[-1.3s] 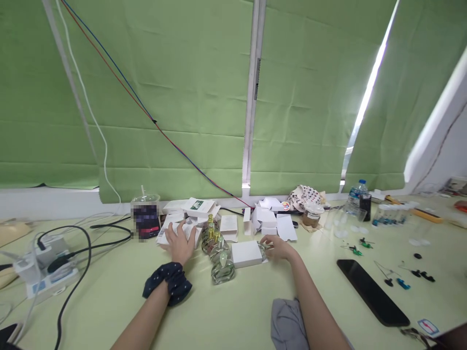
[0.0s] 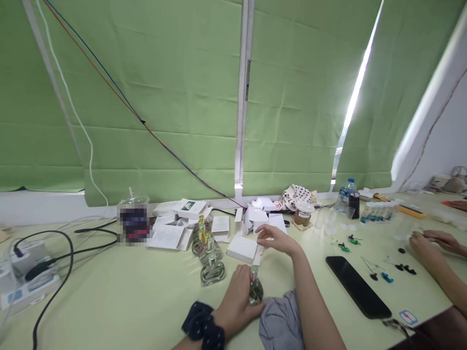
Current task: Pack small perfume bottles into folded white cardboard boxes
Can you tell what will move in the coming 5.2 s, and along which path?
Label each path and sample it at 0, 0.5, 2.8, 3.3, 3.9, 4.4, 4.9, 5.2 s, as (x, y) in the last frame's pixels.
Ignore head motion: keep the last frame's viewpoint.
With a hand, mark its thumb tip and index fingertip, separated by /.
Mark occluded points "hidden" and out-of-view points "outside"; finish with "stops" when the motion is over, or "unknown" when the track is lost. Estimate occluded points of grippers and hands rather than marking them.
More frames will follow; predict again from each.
white cardboard box: (242, 249) (256, 223) (253, 204) stops
clear glass perfume bottle: (255, 289) (219, 297) (213, 282) (213, 282) (216, 274) (216, 270) (220, 269) (215, 272)
clear glass perfume bottle: (212, 272) (212, 272) (212, 272) (216, 263) hidden hidden hidden hidden
gold-capped perfume bottle: (201, 244) (201, 244) (202, 245) (214, 241) stops
small silver bottle cap: (255, 270) (215, 286) (213, 266) (213, 266) (217, 264) (217, 263) (230, 305) (230, 305)
left hand: (262, 303)/(257, 287) (217, 307)/(218, 289) (188, 236)/(192, 231) unknown
right hand: (257, 245)/(254, 236) (262, 237)/(258, 216) (222, 224)/(213, 226) (224, 222)/(216, 224) (210, 262)/(218, 259) (215, 264)/(217, 264) (240, 263)/(238, 264) (227, 266)/(233, 261)

